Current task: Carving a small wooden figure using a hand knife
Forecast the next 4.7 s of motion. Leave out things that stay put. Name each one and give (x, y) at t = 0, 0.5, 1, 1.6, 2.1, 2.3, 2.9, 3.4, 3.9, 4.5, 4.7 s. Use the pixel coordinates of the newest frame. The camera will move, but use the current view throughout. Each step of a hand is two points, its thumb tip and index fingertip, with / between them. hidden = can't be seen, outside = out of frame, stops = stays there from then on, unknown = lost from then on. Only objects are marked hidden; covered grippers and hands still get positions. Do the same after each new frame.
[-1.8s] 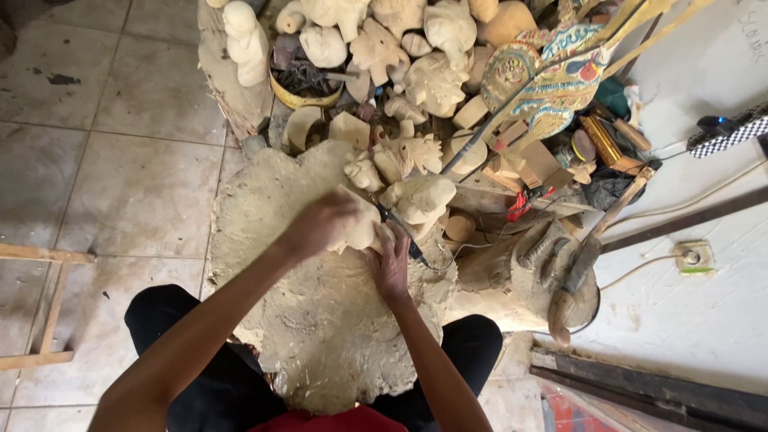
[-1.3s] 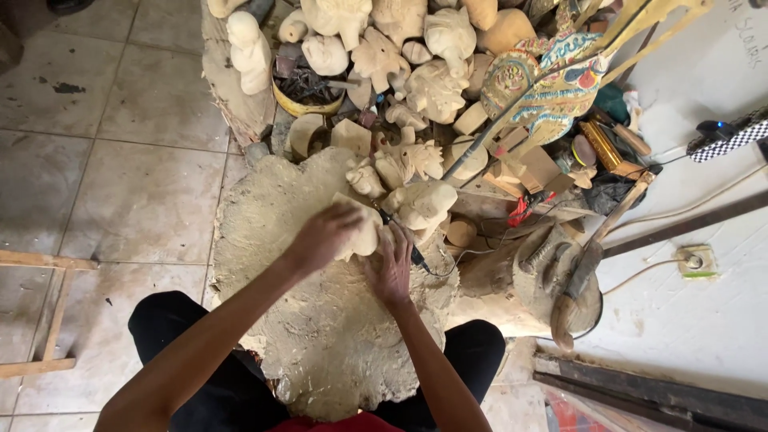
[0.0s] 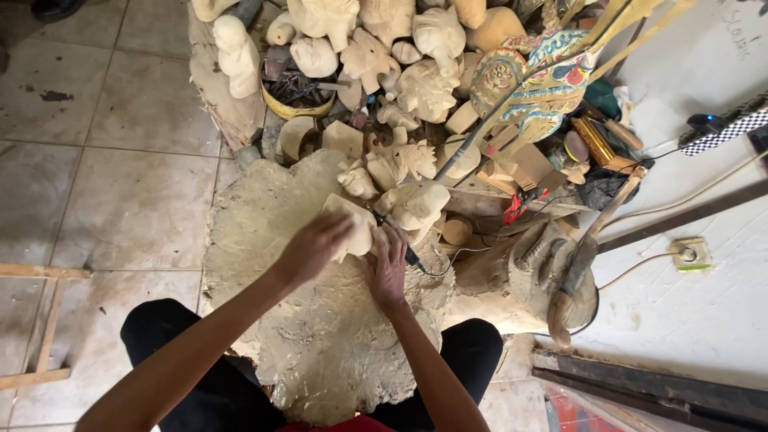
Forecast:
left hand: (343, 234)/(355, 225) (344, 242)/(353, 229) (348, 238)/(358, 230) (343, 220)/(347, 212) (346, 233)/(354, 224) (351, 226)/(355, 217) (347, 227)/(353, 219) (348, 223)/(350, 216) (347, 218)/(350, 215) (342, 221)/(344, 216) (340, 217)/(343, 212)

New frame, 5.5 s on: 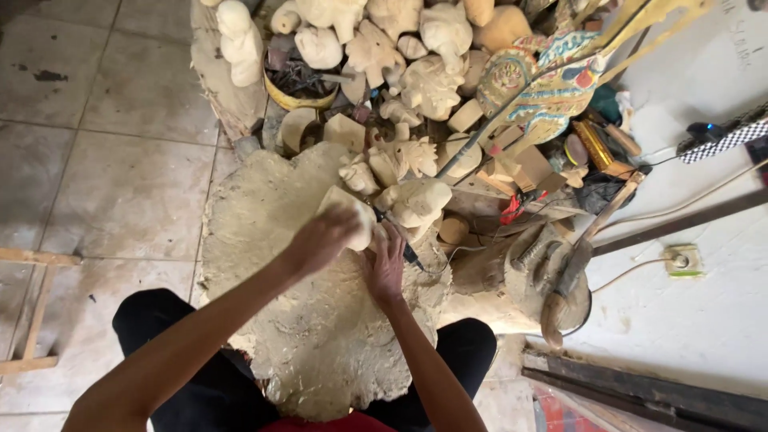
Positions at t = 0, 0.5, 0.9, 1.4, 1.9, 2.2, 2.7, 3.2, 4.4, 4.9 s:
small white and blue sandpaper piece: hidden (352, 208) (351, 204) (353, 209) (357, 213) (357, 207) (368, 215) (371, 215) hidden (364, 196)
left hand: (345, 228)/(355, 223) (343, 223)/(352, 220) (337, 215)/(348, 208) (339, 218)/(351, 211) (340, 218)/(351, 212) (339, 214)/(350, 208) (351, 222)/(358, 216) (356, 222)/(361, 220) (349, 206)/(354, 199) (360, 206)/(362, 202)

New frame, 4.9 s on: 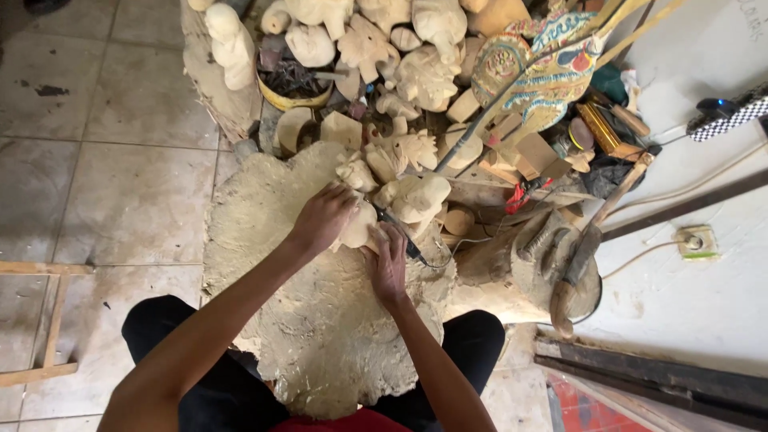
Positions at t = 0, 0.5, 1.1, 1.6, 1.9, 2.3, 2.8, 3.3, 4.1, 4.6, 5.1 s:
small white and blue sandpaper piece: (356, 196) (360, 202) (364, 211) (361, 211) (365, 214) (358, 207) (360, 211) (359, 210) (363, 217) (360, 214) (342, 194)
left hand: (353, 206)/(355, 202) (348, 208)/(349, 199) (346, 221)/(358, 211) (343, 222)/(357, 213) (349, 229)/(359, 219) (338, 219)/(352, 207) (339, 225)/(354, 215) (339, 219)/(355, 210) (343, 230)/(355, 222) (343, 226)/(353, 219) (331, 214)/(339, 199)

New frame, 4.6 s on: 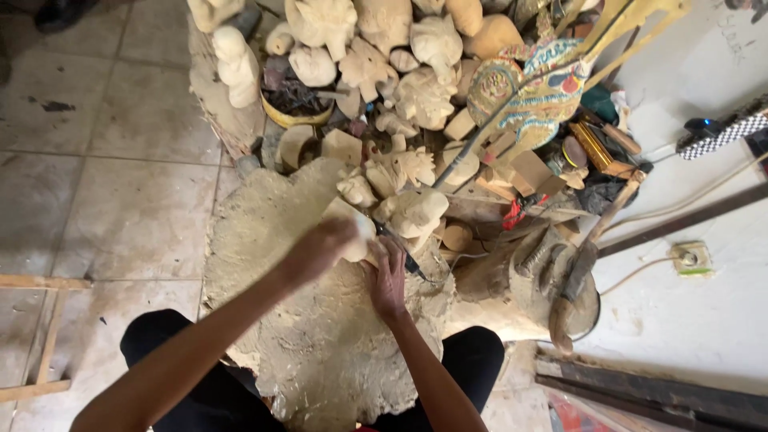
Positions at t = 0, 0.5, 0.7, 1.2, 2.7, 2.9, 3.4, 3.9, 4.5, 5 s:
small white and blue sandpaper piece: (362, 226) (345, 206) (366, 226) (361, 226) (348, 210) (360, 228) (360, 231) (346, 212) (344, 205) (362, 228)
left hand: (345, 237)/(355, 231) (333, 225)/(342, 211) (345, 240)/(359, 231) (342, 236)/(353, 230) (332, 229)/(344, 217) (340, 238)/(354, 231) (341, 245)/(355, 238) (333, 232)/(346, 220) (328, 221)/(342, 213) (340, 239)/(352, 233)

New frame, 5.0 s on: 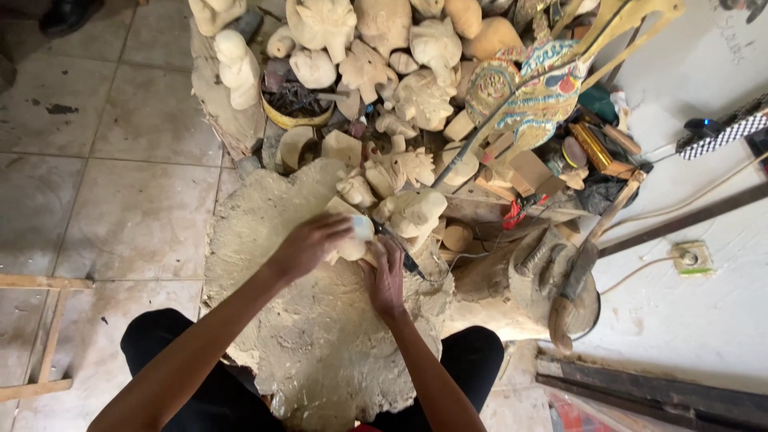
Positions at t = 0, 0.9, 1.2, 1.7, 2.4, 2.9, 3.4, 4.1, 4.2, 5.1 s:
pale carved wooden figure with a blocky base: (352, 239) (353, 238) (352, 239) (354, 242) (354, 244) (352, 245) (351, 243) (354, 253) stops
small white and blue sandpaper piece: (361, 227) (351, 235) (351, 235) (365, 218) (360, 226) (378, 239) hidden hidden hidden (371, 220)
left hand: (339, 238)/(351, 232) (368, 271)/(328, 204) (365, 264)/(330, 207) (364, 272)/(333, 208) (363, 271)/(334, 207) (353, 278)/(335, 207) (333, 264)/(319, 216) (350, 265)/(351, 212) (354, 268)/(350, 214) (367, 261)/(358, 214)
right hand: (357, 259)/(367, 243) (367, 271)/(373, 242) (355, 251)/(371, 224) (371, 224)/(367, 222) (368, 236)/(360, 228) (383, 250)/(377, 240) (387, 260)/(381, 251) (380, 240)/(369, 228) (366, 246)/(356, 237) (372, 233)/(364, 229)

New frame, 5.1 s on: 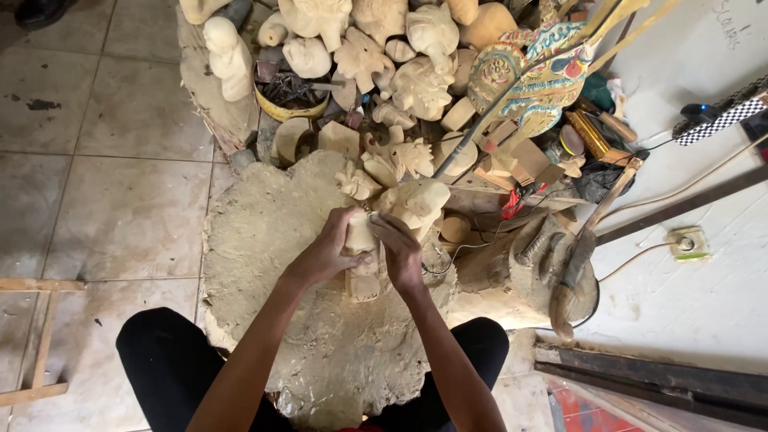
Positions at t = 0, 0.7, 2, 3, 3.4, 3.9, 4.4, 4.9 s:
right hand: (376, 230)/(368, 227) (375, 231)/(368, 226) (369, 224)/(362, 221) (376, 218)/(370, 213) (381, 226)/(375, 218) (366, 227)/(359, 222) (367, 238)/(355, 236) (378, 247)/(371, 239)

